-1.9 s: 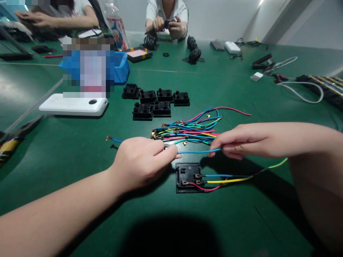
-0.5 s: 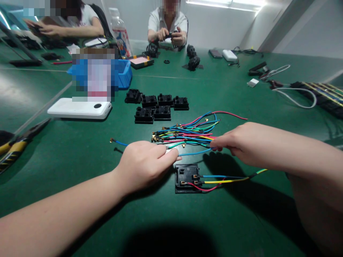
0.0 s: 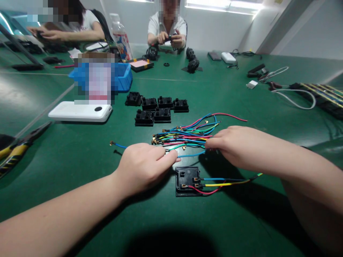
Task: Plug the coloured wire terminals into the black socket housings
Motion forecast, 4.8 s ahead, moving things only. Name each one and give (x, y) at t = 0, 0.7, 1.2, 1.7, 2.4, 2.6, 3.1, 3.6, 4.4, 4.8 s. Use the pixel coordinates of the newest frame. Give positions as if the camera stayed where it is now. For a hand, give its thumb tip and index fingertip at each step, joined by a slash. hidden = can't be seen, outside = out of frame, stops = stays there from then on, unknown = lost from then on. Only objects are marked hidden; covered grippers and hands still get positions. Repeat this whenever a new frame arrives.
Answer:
blue wire with brass terminal: (178, 156) (179, 152) (182, 156) (186, 162) (197, 158) (193, 161) (194, 159) (199, 159) (200, 144) (202, 142)
left hand: (177, 159)/(170, 158) (168, 153)/(170, 149) (172, 159)/(176, 154) (181, 164)/(173, 162) (168, 160)/(173, 158) (172, 164)/(176, 161) (172, 167)/(175, 164) (170, 166)/(178, 158) (172, 158)/(173, 158) (171, 151)/(174, 151)
right hand: (222, 148)/(210, 154) (203, 157)/(192, 162) (194, 163)/(186, 167) (202, 162)/(198, 168) (204, 161)/(210, 168) (195, 167)/(188, 165) (202, 161)/(195, 160) (207, 162)/(211, 168) (212, 144)/(214, 147) (213, 142)/(214, 145)

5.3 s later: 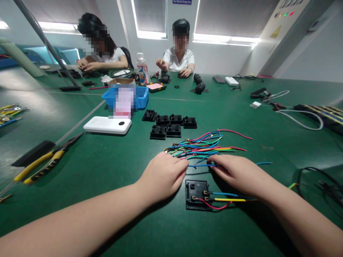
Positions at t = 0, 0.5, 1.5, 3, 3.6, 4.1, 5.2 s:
blue wire with brass terminal: (212, 166) (211, 171) (247, 170) (240, 172) (238, 170) stops
black socket housing with attached wires: (198, 195) (198, 195) (198, 197) (196, 188) stops
left hand: (186, 170)/(184, 172) (189, 173)/(192, 171) (197, 191)/(193, 186) (193, 180)/(190, 182) (192, 181)/(191, 183) (192, 181)/(189, 183) (192, 181)/(191, 182)
right hand: (213, 167)/(208, 165) (210, 172)/(205, 173) (212, 174)/(207, 175) (202, 181)/(194, 182) stops

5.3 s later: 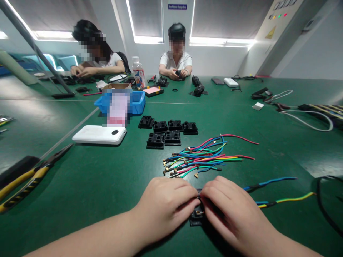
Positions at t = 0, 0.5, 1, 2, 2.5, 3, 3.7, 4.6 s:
left hand: (196, 201)/(197, 202) (195, 198)/(196, 199) (195, 197)/(197, 197) (193, 198)/(193, 197) (194, 199)/(195, 195) (195, 197)/(196, 194) (195, 199)/(195, 196) (193, 201)/(196, 197)

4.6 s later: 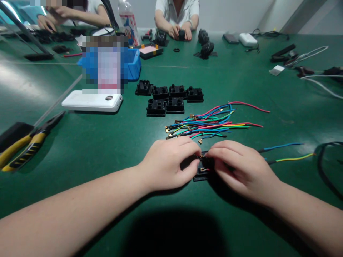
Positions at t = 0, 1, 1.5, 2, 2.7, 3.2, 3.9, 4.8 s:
right hand: (216, 162)/(206, 160) (213, 163)/(203, 162) (212, 164)/(203, 162) (213, 164)/(203, 162) (212, 164)/(201, 159) (217, 162)/(206, 151) (216, 162)/(202, 161) (214, 161)/(202, 163)

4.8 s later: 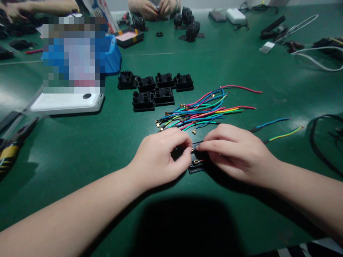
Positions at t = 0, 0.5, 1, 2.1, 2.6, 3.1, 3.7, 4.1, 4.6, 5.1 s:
blue wire with brass terminal: (253, 130) (253, 129) (256, 132) (260, 127) (248, 125) (243, 127) (247, 126) (246, 125) (247, 125) (250, 125)
black socket housing with attached wires: (200, 158) (200, 158) (200, 157) (200, 146) (197, 145) (194, 147) (195, 145) (195, 144) (192, 143) (192, 145)
left hand: (188, 149)/(190, 151) (188, 150)/(190, 152) (192, 150)/(188, 148) (202, 152)/(198, 137) (192, 151)/(191, 138) (193, 152)/(191, 139) (196, 158)/(192, 135) (193, 158)/(193, 135) (191, 156)/(191, 133) (192, 148)/(191, 134)
right hand: (209, 151)/(197, 154) (208, 152)/(197, 153) (201, 168)/(194, 147) (204, 156)/(193, 132) (203, 152)/(189, 132) (204, 152)/(187, 133) (205, 151)/(189, 130) (204, 151)/(188, 129) (204, 149)/(189, 128) (205, 150)/(189, 133)

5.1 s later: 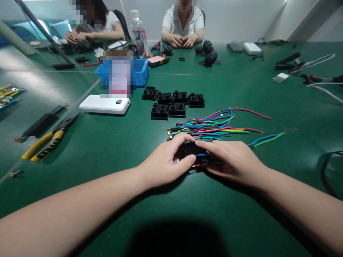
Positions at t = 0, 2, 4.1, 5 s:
blue wire with brass terminal: (249, 146) (246, 154) (245, 151) (248, 151)
black socket housing with attached wires: (195, 155) (201, 161) (200, 161) (197, 154)
left hand: (195, 157)/(196, 145) (201, 172)/(205, 148) (51, 113)/(50, 109) (198, 166)/(200, 140)
right hand: (207, 162)/(195, 144) (207, 171)/(194, 144) (205, 172)/(194, 150) (203, 164)/(194, 141)

